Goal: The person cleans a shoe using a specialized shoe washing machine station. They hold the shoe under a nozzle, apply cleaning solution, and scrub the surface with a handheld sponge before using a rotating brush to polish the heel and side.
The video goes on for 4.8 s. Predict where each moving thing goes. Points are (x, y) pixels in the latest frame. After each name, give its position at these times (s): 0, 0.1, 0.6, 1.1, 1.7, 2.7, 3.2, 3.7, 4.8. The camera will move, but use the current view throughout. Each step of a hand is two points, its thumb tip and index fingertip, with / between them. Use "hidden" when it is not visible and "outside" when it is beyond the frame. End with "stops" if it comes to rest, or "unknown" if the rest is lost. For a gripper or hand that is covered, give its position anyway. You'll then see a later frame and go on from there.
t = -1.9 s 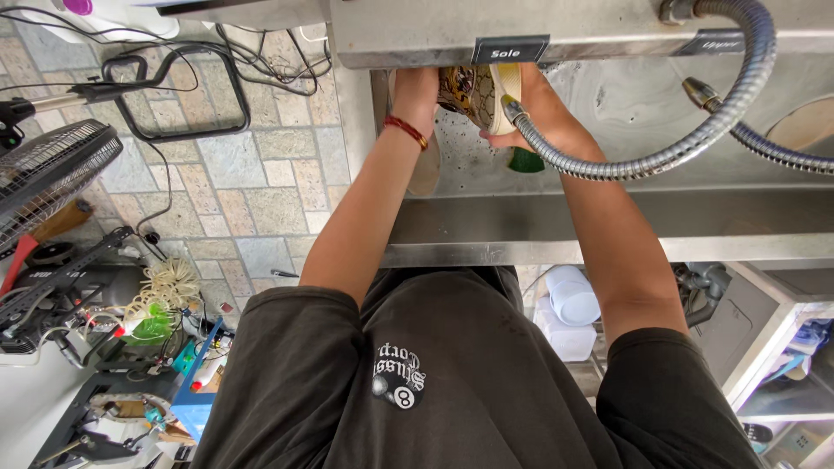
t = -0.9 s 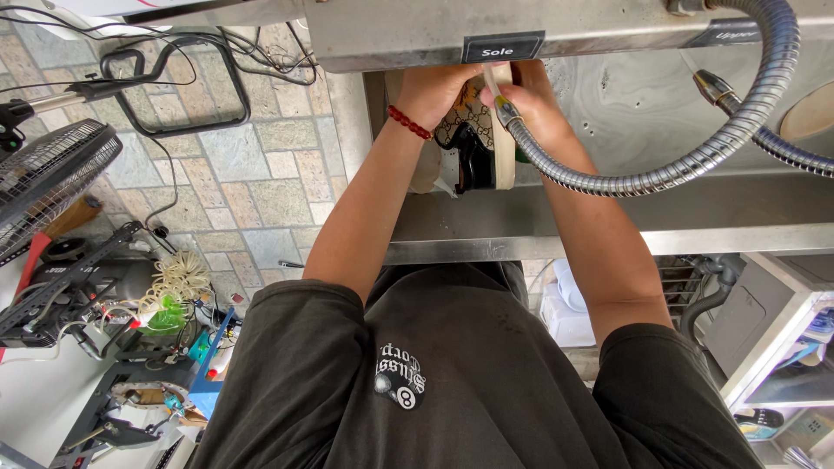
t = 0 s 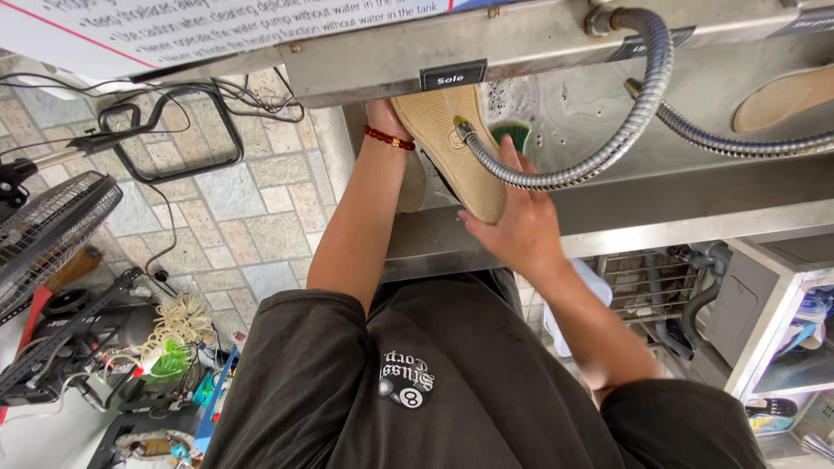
patterned slip-on shoe with tan sole: (451, 141) (454, 137) (436, 147) (449, 156) (452, 116) (451, 119) hidden hidden (517, 128)
left hand: (382, 58)/(405, 54) (380, 42)/(404, 37) (371, 36)/(399, 30) (385, 51)/(407, 44) (358, 22)/(383, 13) (363, 21)/(389, 8) (353, 20)/(378, 7) (349, 18)/(373, 4) (486, 32)/(511, 32)
right hand: (457, 223)/(505, 138) (457, 210)/(514, 145) (416, 210)/(471, 153) (440, 222)/(490, 175) (404, 124)/(463, 87) (404, 117)/(473, 79) (390, 96)/(387, 89) (400, 83)/(402, 95) (484, 215)/(548, 182)

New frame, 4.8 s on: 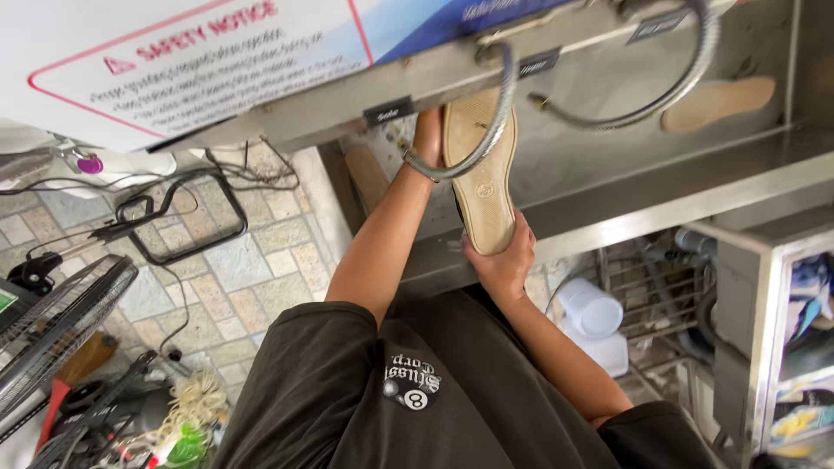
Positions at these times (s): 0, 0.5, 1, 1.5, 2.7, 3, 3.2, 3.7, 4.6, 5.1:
patterned slip-on shoe with tan sole: (481, 167) (502, 152) (501, 152) (502, 149) hidden hidden (517, 110) (501, 160) (505, 159) (500, 152)
left hand: (444, 97)/(466, 94) (426, 81)/(445, 68) (430, 98)/(445, 85) unknown
right hand: (463, 243)/(512, 207) (513, 214)/(555, 165) (513, 224)/(550, 173) (503, 215)/(539, 167) (479, 80)/(484, 68) (482, 101)/(495, 96) (484, 110)/(511, 107) (503, 235)/(557, 189) (516, 236)/(567, 189) (511, 223)/(555, 179)

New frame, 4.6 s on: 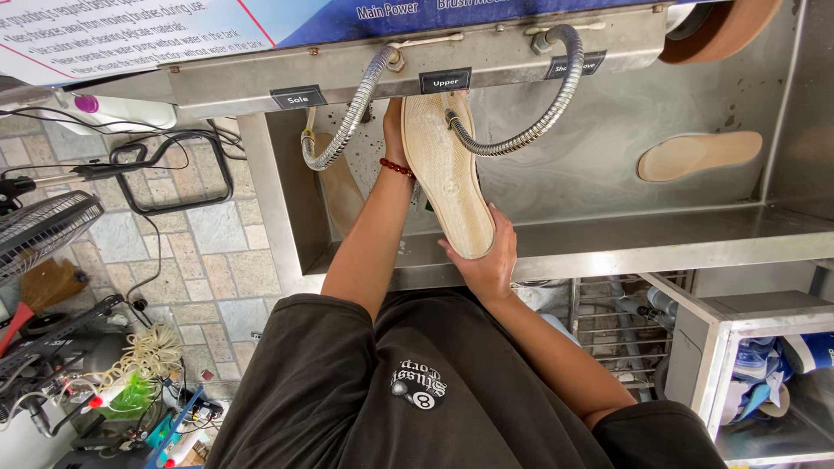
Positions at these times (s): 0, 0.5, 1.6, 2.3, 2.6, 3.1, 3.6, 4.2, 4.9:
patterned slip-on shoe with tan sole: (446, 169) (446, 163) hidden (427, 131) (417, 133) (450, 125) (471, 137) (435, 146) (431, 151)
left hand: (402, 89)/(426, 83) (399, 87)/(423, 83) (391, 85)/(419, 80) (385, 106)/(408, 95) (381, 116)/(408, 104) (385, 110)/(410, 101) (408, 85)/(417, 82) (417, 116)/(432, 113) (435, 121)/(422, 109)
right hand: (443, 243)/(491, 205) (442, 230)/(486, 194) (417, 114)/(424, 101) (419, 89)/(425, 82) (429, 104)/(429, 104) (432, 115)/(443, 122) (507, 107)/(502, 107) (426, 162)/(438, 108) (437, 150)/(439, 109)

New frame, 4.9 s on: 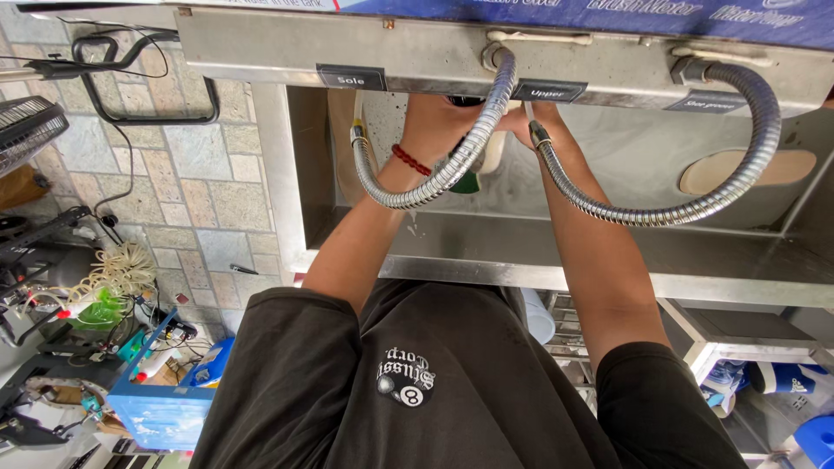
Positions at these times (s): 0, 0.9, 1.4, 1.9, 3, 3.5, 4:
patterned slip-on shoe with tan sole: (480, 130) (499, 130) (495, 129) (495, 131) (492, 138) (492, 122) (495, 127)
left hand: (503, 104)/(487, 82) (523, 123)/(487, 91) (524, 118)/(482, 84) (523, 119)/(488, 103) (499, 108)/(500, 100) (505, 103)/(498, 98) (501, 101)/(496, 88)
right hand: (481, 125)/(495, 75) (515, 87)/(512, 65) (518, 82)/(511, 76) (514, 86)/(504, 80) (526, 89)/(522, 81) (511, 88)/(509, 82) (499, 90)/(502, 88)

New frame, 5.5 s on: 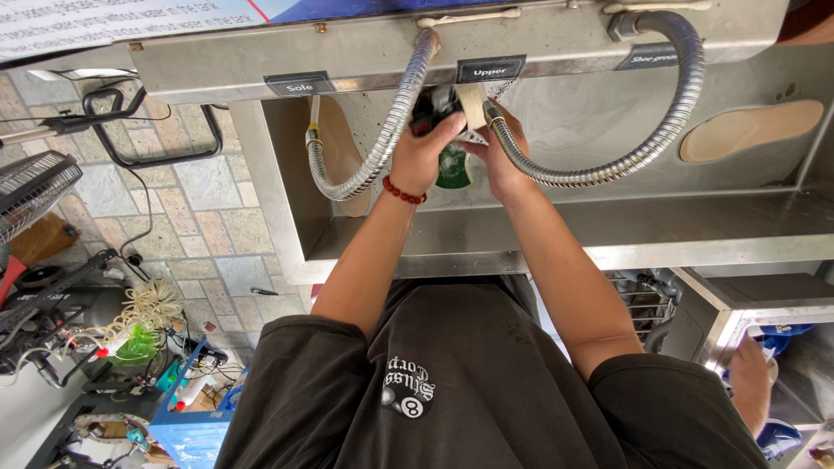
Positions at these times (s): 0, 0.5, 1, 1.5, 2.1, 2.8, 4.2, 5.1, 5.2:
patterned slip-on shoe with tan sole: (455, 107) (466, 101) (460, 117) (464, 130) (473, 106) (480, 117) (476, 105) stops
left hand: (459, 118)/(455, 102) (468, 108)/(470, 100) (474, 149)/(462, 106) (462, 129)/(446, 90) (477, 82)/(484, 87) (424, 79)/(450, 59) (391, 64)/(435, 27) (380, 39)/outside (382, 43)/outside
right hand: (488, 103)/(471, 94) (496, 94)/(475, 89) (505, 88)/(476, 81) (486, 147)/(484, 88) (477, 105)/(490, 62) (500, 121)/(467, 96) (496, 82)/(447, 77) (496, 89)/(444, 82) (497, 95)/(443, 87)

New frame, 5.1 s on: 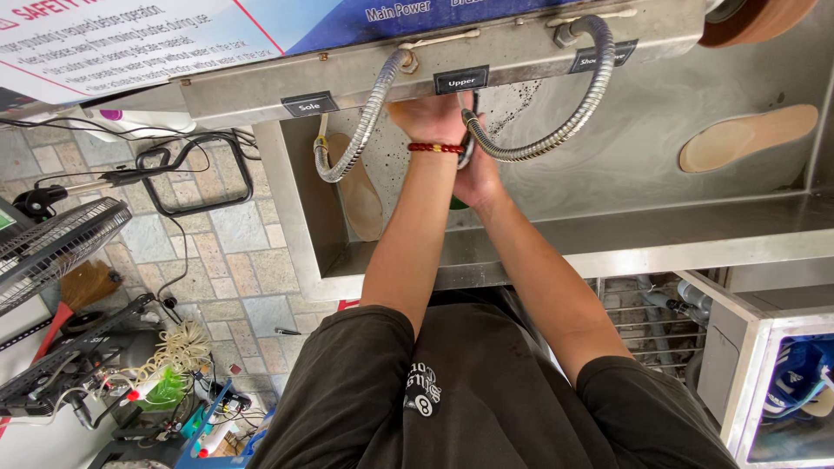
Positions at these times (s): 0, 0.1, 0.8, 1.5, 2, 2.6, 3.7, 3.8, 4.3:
patterned slip-on shoe with tan sole: (464, 124) (467, 127) (448, 142) (441, 141) (450, 153) (449, 137) (461, 159) (464, 158) (457, 156)
left hand: (381, 82)/(415, 46) (382, 84)/(413, 46) (412, 139)/(435, 115) (402, 153)/(431, 116) (381, 130)/(434, 108) (361, 99)/(402, 70) (431, 165)/(457, 149) (438, 174)/(460, 156) (453, 167)/(462, 144)
right hand: (484, 117)/(439, 115) (485, 123)/(438, 119) (491, 114)/(446, 114) (482, 130)/(441, 125) (485, 82)/(449, 83) (474, 120)/(457, 103) (497, 180)/(464, 174) (504, 157)/(467, 152) (500, 112)/(439, 120)

